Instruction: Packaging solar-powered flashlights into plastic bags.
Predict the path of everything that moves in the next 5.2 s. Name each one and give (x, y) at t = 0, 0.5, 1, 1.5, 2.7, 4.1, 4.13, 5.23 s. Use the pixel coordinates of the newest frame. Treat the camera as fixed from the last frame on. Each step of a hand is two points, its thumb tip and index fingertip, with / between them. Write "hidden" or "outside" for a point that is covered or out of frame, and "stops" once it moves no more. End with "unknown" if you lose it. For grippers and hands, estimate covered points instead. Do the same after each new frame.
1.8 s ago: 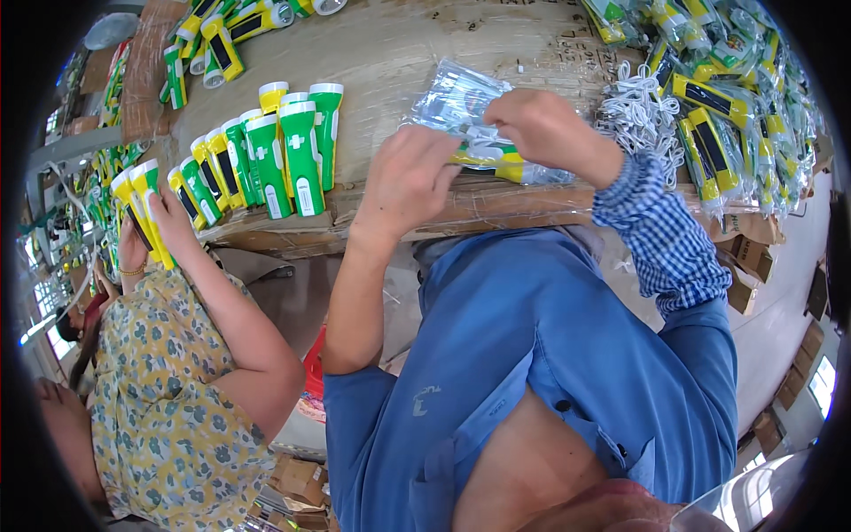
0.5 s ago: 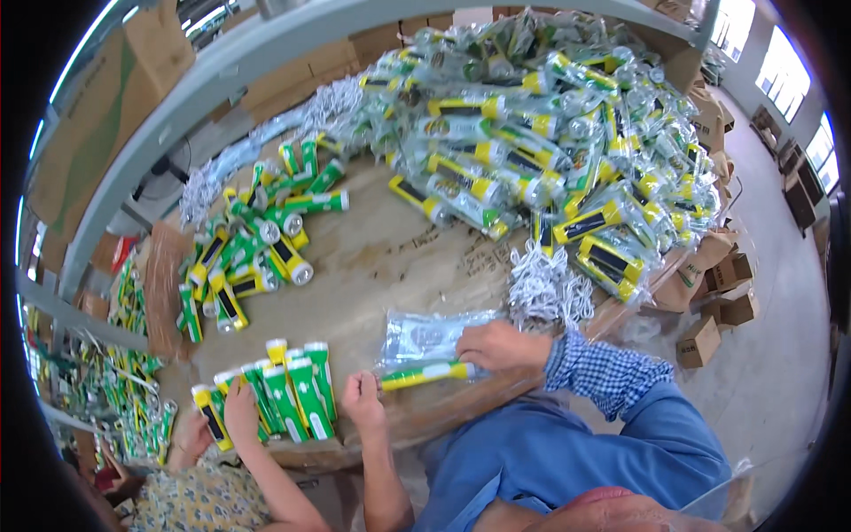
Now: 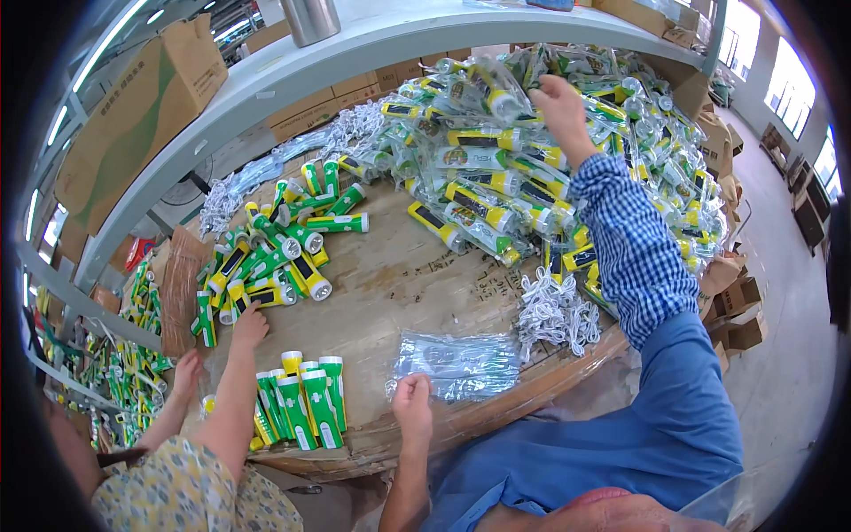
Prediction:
green and yellow flashlight: (334, 391) (334, 391) (334, 391) (334, 391) (334, 391) (450, 395) stops
clear plastic bag: (456, 366) (447, 368) (457, 377) (459, 379) (454, 388) (463, 387) (464, 386) (449, 389)
left hand: (417, 381)/(420, 381) (428, 375)/(411, 359) (441, 361)/(434, 347) (431, 359)/(430, 353) (445, 367)/(438, 349) (441, 393)/(464, 367) (442, 395)/(466, 371) (399, 387)/(397, 385)
right hand: (530, 98)/(534, 92) (473, 369)/(466, 345) (464, 361)/(464, 345) (460, 359)/(458, 348) (385, 362)/(359, 357) (495, 362)/(474, 347) (495, 363)/(474, 349) (428, 373)/(420, 361)

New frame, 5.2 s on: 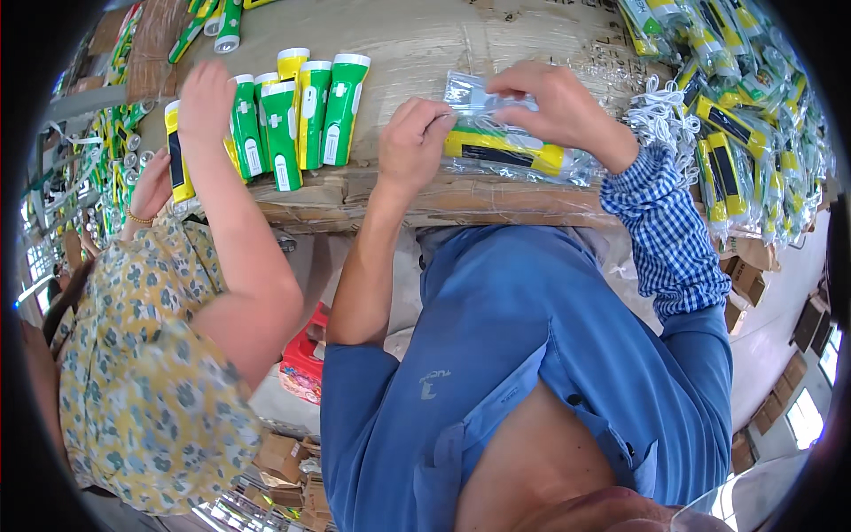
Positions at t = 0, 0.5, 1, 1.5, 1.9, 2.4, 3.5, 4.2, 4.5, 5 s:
green and yellow flashlight: (505, 150) (514, 163) (589, 115) hidden hidden hidden hidden hidden hidden hidden
green and yellow flashlight: (342, 109) (342, 109) (342, 109) (342, 109) (342, 109) (342, 109) (342, 109) (350, 117) (480, 32) (518, 95)
clear plastic bag: (516, 149) (523, 157) (593, 113) hidden hidden hidden hidden hidden hidden hidden
clear plastic bag: hidden hidden (524, 143) (524, 143) (521, 140) (523, 137) (519, 139) (487, 144) (520, 129) (509, 118)
left hand: (448, 118)/(445, 114) (444, 131)/(447, 136) (447, 111)/(451, 118) (452, 116)/(449, 121) (501, 121)/(499, 99) (501, 107)/(500, 86) (505, 103)/(502, 94) (503, 101)/(506, 85) (497, 104)/(500, 104) (513, 107)/(516, 79)
right hand: (500, 114)/(493, 94) (565, 152)/(568, 146) (639, 96)/(632, 95) unknown

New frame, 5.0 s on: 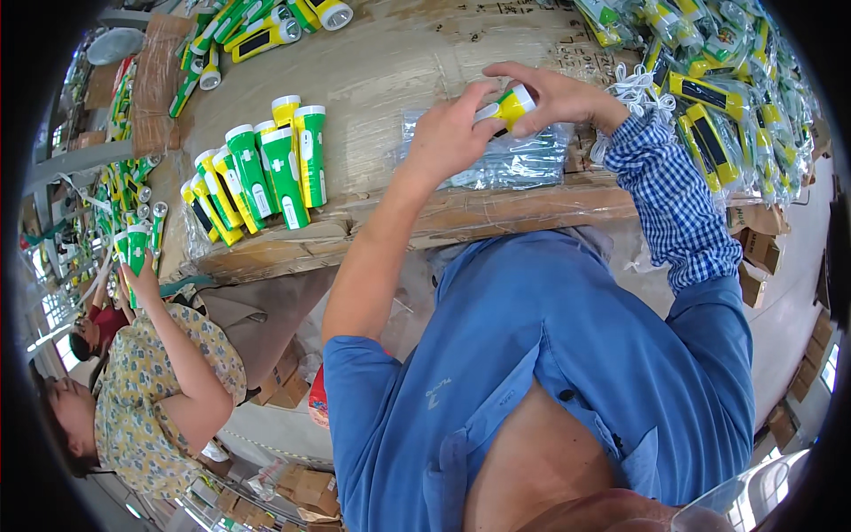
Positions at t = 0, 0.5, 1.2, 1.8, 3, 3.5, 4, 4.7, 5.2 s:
green and yellow flashlight: (495, 113) (495, 166) (489, 161) (480, 166) hidden hidden hidden hidden hidden
clear plastic bag: (489, 140) (511, 161) (501, 160) (490, 162) hidden hidden hidden hidden hidden
clear plastic bag: hidden hidden hidden hidden (488, 157) (505, 164) (517, 158) (511, 160) (506, 167)
coiled white cable: hidden hidden (501, 130) (489, 148) hidden hidden hidden hidden hidden
left hand: (493, 126)/(491, 97) (492, 173)/(521, 150) (427, 150)/(423, 135) (406, 158)/(403, 155) (465, 147)/(449, 127) (480, 128)/(481, 114) (478, 116)/(481, 110) (491, 125)/(488, 123) (493, 141)/(492, 125)
right hand: (516, 130)/(488, 84) (580, 122)/(566, 91) (527, 121)/(518, 114) (494, 133)/(501, 126) (511, 148)/(507, 119) (513, 124)/(505, 113) (547, 120)/(542, 114) (511, 125)/(507, 117) (461, 109)/(426, 90)

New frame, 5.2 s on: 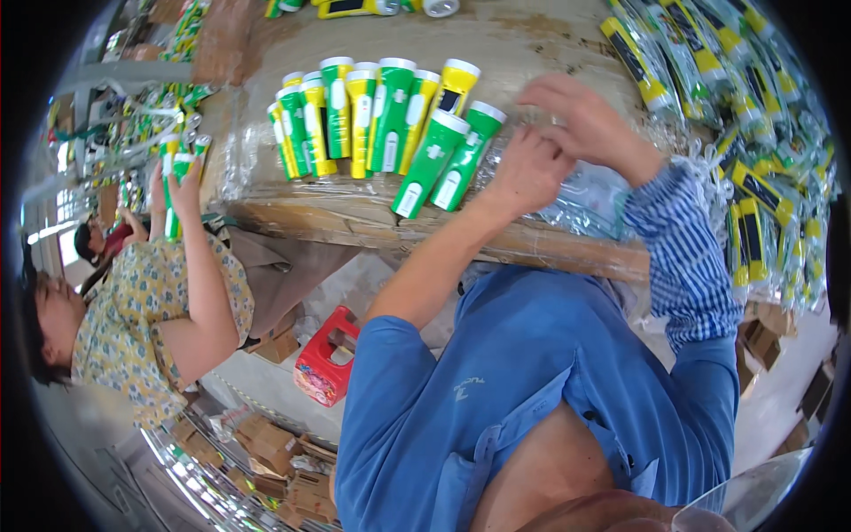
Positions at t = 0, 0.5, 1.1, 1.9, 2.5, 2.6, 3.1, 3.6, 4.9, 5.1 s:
green and yellow flashlight: (467, 156) (598, 100) (583, 173) (586, 205) (583, 208) (583, 207) (583, 207) (564, 199) (582, 205) (592, 204)
clear plastic bag: (572, 197) (585, 188) (580, 182) (595, 206) (588, 207) (588, 206) (589, 206) (566, 199) (584, 201) (592, 201)
coiled white cable: hidden hidden hidden hidden hidden hidden (710, 175) (572, 182) hidden hidden
left hand: (566, 170)/(572, 156) (554, 171)/(560, 169) (573, 183)/(598, 162) (578, 218)/(583, 197) (574, 231)/(582, 199) (571, 237)/(580, 203) (569, 235)/(582, 200) (534, 178)/(533, 161) (523, 165)/(525, 169) (508, 139)/(525, 152)
right hand: (550, 132)/(527, 104) (632, 106)/(627, 91) (617, 200)/(610, 158) (704, 200)/(708, 186) (718, 167)/(721, 150) (719, 172)/(724, 153) (712, 184)/(719, 170) (590, 190)/(591, 184) (625, 215)/(629, 208) (625, 201)/(626, 193)

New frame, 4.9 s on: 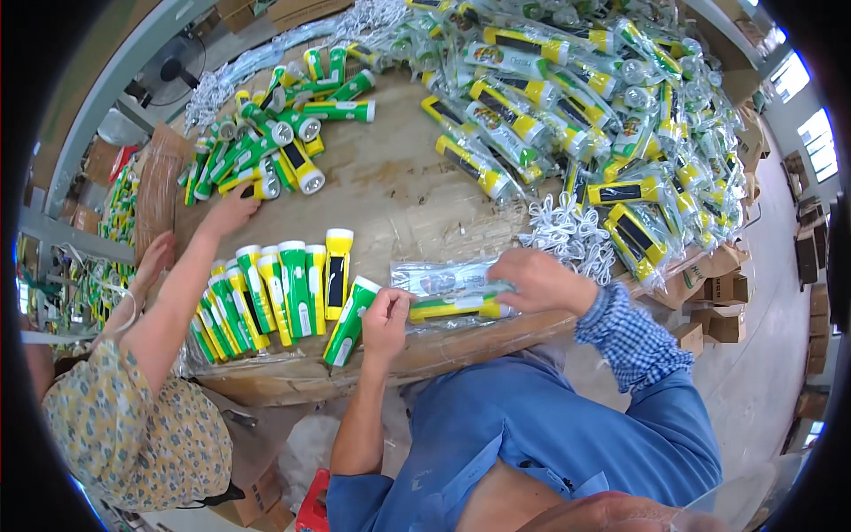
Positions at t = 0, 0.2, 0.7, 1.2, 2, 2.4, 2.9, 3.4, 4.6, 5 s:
green and yellow flashlight: (459, 307) (463, 303) (519, 40) hidden hidden hidden hidden hidden hidden hidden
green and yellow flashlight: (350, 322) (350, 322) (350, 322) (350, 322) (350, 322) (350, 322) (350, 322) (319, 331) (451, 285) (465, 307)
clear plastic bag: (461, 303) (464, 300) (519, 37) hidden hidden hidden hidden hidden hidden hidden
clear plastic bag: hidden hidden (462, 293) (462, 293) (455, 293) (461, 293) (457, 294) (445, 313) (458, 296) (469, 304)
left hand: (402, 298)/(407, 300) (386, 282)/(405, 286) (406, 284)/(415, 287) (440, 287)/(435, 276) (417, 265)/(417, 259) (447, 273)/(449, 263) (442, 272)/(441, 265) (448, 280)/(446, 259) (449, 301)/(458, 270) (454, 314)/(457, 300)
right hand: (500, 295)/(500, 288) (493, 284)/(490, 278) (536, 35)/(532, 16) (487, 249)/(479, 223) (467, 271)/(466, 254) (467, 271)/(467, 256) (465, 267)/(457, 257) (378, 285)/(356, 276) (493, 282)/(478, 266) (545, 237)/(537, 223)

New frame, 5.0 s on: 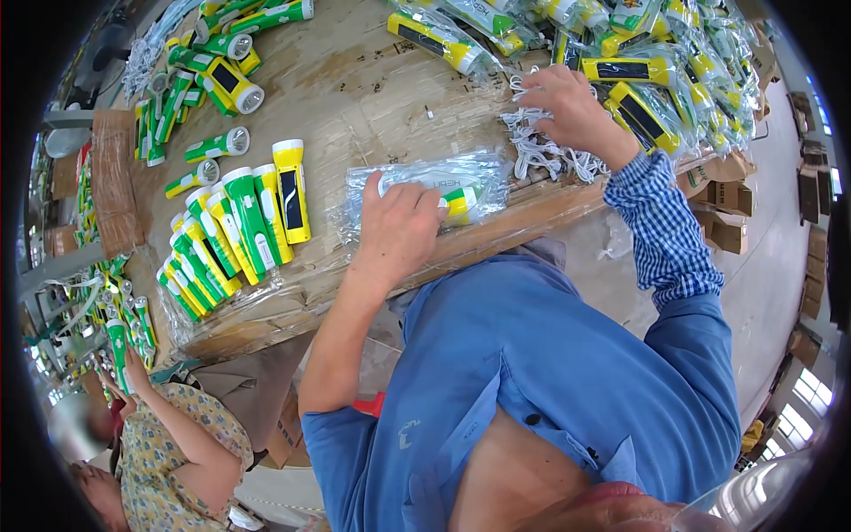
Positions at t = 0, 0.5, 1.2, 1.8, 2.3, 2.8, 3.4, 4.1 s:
green and yellow flashlight: (441, 206) (440, 206) (426, 211) (418, 214) (463, 112) hidden hidden hidden
clear plastic bag: (449, 199) (446, 201) (423, 207) (422, 208) (466, 101) hidden hidden hidden
clear plastic bag: hidden hidden hidden hidden (431, 198) (431, 198) (443, 190) (433, 176)
coiled white cable: hidden (552, 63) (411, 188) hidden hidden hidden hidden hidden
left hand: (433, 213)/(435, 195) (434, 231)/(430, 212) (376, 211)/(367, 198) (349, 218)/(347, 218) (362, 186)/(380, 190) (383, 192)/(382, 190) (426, 174)/(415, 164) (394, 151)/(388, 147)
right hand: (536, 116)/(524, 101) (550, 64)/(548, 66) (435, 191)/(422, 186) (476, 177)/(486, 173) (515, 96)/(516, 90) outside (464, 172)/(454, 148) (455, 141)/(458, 135)

